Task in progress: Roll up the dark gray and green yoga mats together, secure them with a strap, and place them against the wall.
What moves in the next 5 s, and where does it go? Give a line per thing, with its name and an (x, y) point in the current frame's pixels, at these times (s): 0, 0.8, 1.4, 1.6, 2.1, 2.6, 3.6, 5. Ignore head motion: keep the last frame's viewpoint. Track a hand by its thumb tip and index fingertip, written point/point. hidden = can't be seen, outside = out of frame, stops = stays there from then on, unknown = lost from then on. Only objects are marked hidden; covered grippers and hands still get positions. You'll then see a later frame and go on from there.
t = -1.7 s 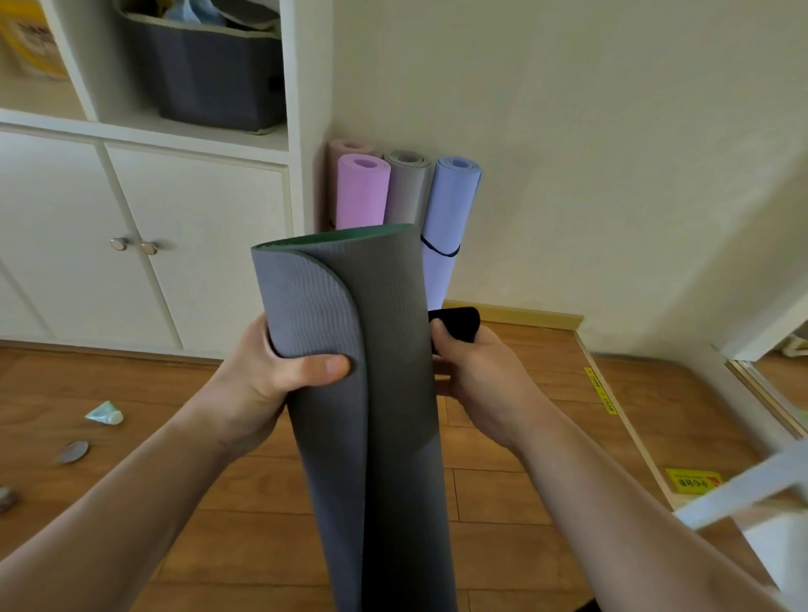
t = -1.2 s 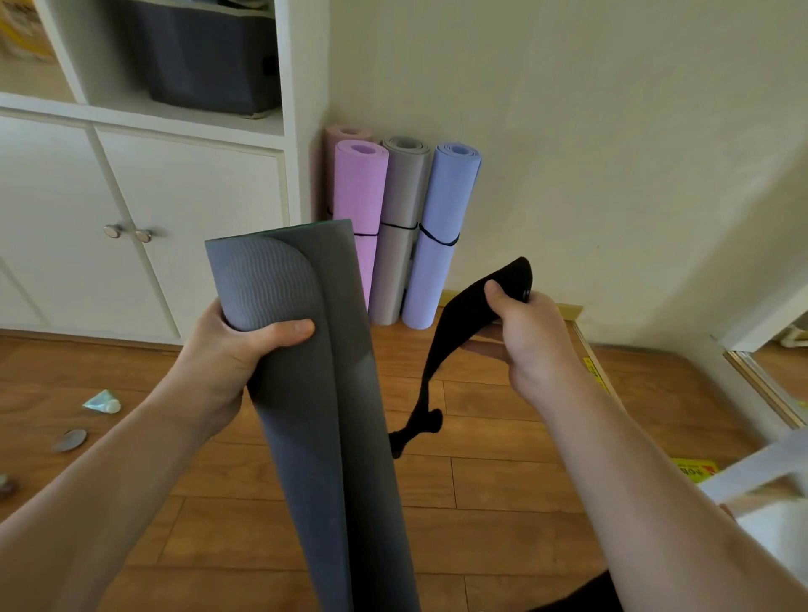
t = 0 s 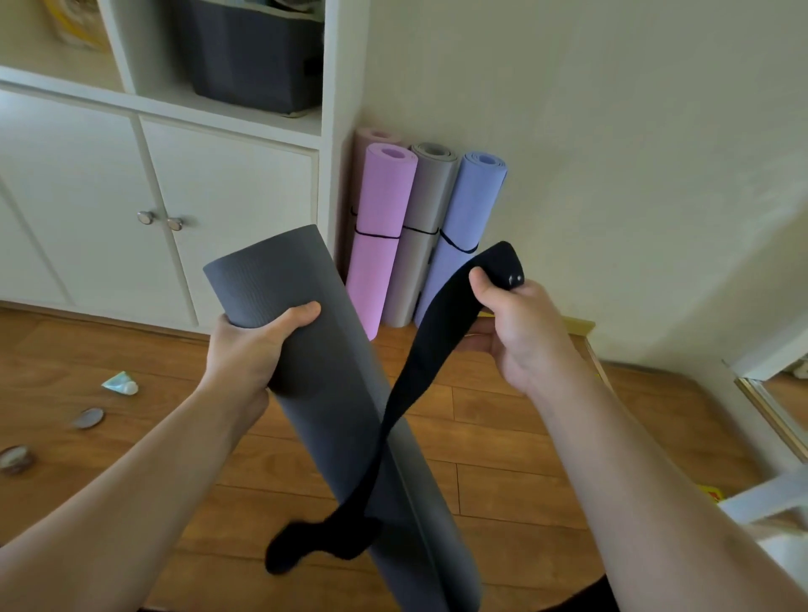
rolled dark gray and green yoga mat: (353, 435) (352, 430) (351, 434) (357, 428) (343, 454) (344, 494) (331, 509) (330, 486)
black strap: (401, 397) (381, 393) (402, 396) (395, 409) (347, 467) (332, 493) (312, 499) (312, 491)
left hand: (318, 304)/(269, 301) (322, 311)/(271, 303) (321, 304)/(272, 298) (301, 298)/(263, 305) (293, 328)/(258, 347) (296, 384)/(270, 406) (307, 487)/(323, 447) (329, 465)/(329, 447)
right hand: (464, 266)/(456, 277) (465, 307)/(463, 265) (505, 266)/(502, 281) (467, 291)/(474, 291) (356, 425)/(386, 378) (337, 486)/(369, 435) (323, 483)/(342, 444) (308, 493)/(332, 475)

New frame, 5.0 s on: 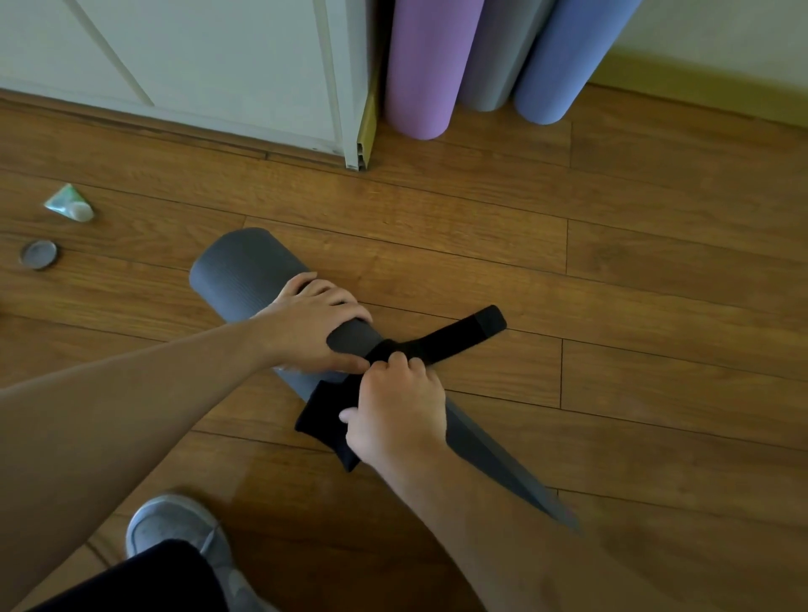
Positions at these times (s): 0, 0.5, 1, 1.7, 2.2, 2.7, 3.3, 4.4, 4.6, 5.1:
rolled dark gray and green yoga mat: (376, 389) (379, 401) (379, 398) (380, 392) (361, 413) (383, 411) (564, 101) hidden hidden hidden
black strap: (347, 397) (372, 376) (382, 374) (374, 377) (359, 397) (365, 406) (590, 101) hidden hidden hidden
left hand: (373, 362)/(374, 321) (374, 369)/(372, 320) (372, 357)/(363, 326) (372, 355)/(347, 334) (345, 422)/(358, 353) (348, 459)/(397, 359) unknown
right hand: (341, 403)/(378, 372) (381, 362)/(399, 364) (424, 379)/(429, 388) (368, 351)/(378, 350) (341, 452)/(384, 369) (368, 448)/(382, 368) unknown

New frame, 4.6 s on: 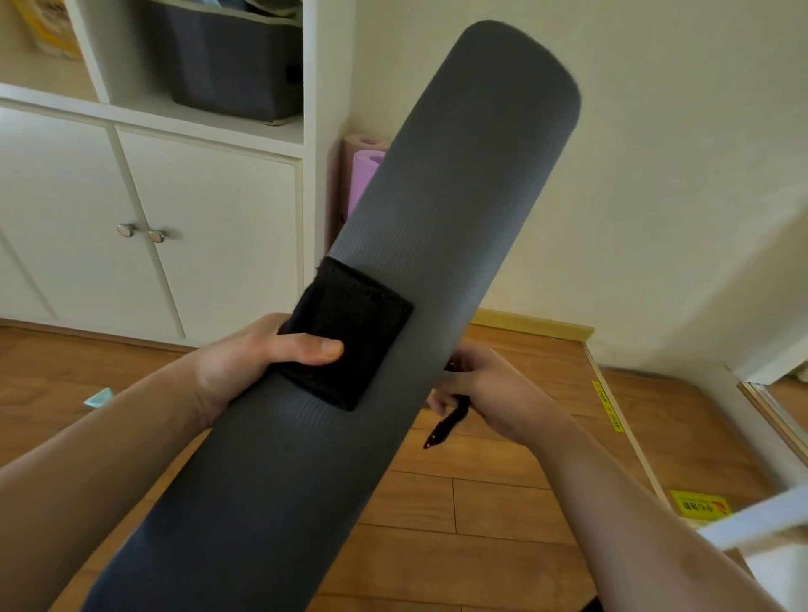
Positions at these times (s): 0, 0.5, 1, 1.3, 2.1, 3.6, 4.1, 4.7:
rolled dark gray and green yoga mat: (360, 341) (331, 349) (351, 369) (342, 389) (381, 430) (364, 397) (400, 345) (408, 397)
black strap: (350, 328) (337, 311) (366, 343) (370, 362) (376, 412) (400, 366) (393, 403) (399, 452)
left hand: (342, 366)/(366, 357) (332, 329)/(329, 336) (372, 365)/(348, 340) (373, 381)/(331, 345) (405, 452)/(373, 381) (397, 389)/(349, 331) (404, 380)/(362, 297) (424, 373)/(391, 280)
right hand: (426, 382)/(423, 385) (464, 369)/(469, 378) (433, 412)/(396, 372) (418, 389)/(431, 420) (364, 366)/(370, 404) (441, 337)/(460, 348) (400, 393)/(428, 334) (414, 374)/(465, 280)

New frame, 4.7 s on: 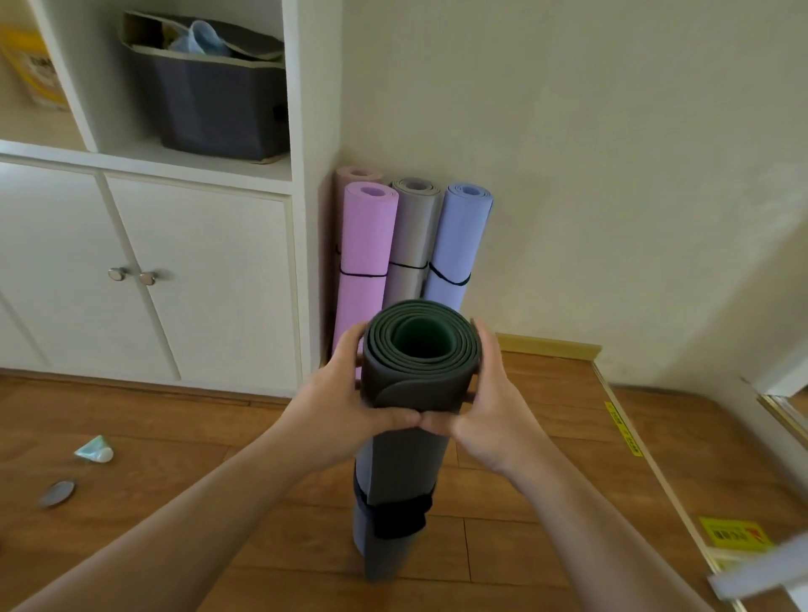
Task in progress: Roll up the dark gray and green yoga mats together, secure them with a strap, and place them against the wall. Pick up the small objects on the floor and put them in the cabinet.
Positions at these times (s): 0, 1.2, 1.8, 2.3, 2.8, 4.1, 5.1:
rolled dark gray and green yoga mat: (404, 448) (419, 301) (409, 285) (409, 285) (351, 333) stops
black strap: (396, 512) (411, 357) (403, 332) stops
left hand: (420, 420)/(382, 320) (435, 262)/(417, 208) (417, 240)/(395, 221) (423, 250)/(391, 227) (402, 264)/(383, 248) outside outside
right hand: (410, 421)/(460, 316) (437, 270)/(445, 230) (424, 246)/(431, 207) (414, 250)/(440, 233) (447, 278)/(446, 269) outside (45, 510)/(34, 490)

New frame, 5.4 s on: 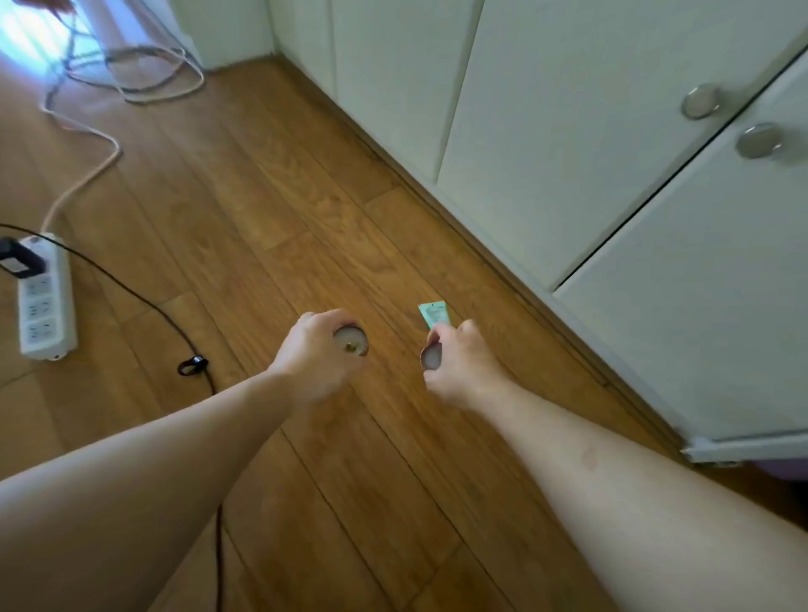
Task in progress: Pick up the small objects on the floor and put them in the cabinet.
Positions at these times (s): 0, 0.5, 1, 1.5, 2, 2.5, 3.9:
small round tin base: (350, 341) hidden hidden hidden hidden (368, 321) hidden
small round tin lid: (432, 356) hidden hidden hidden hidden (376, 306) hidden

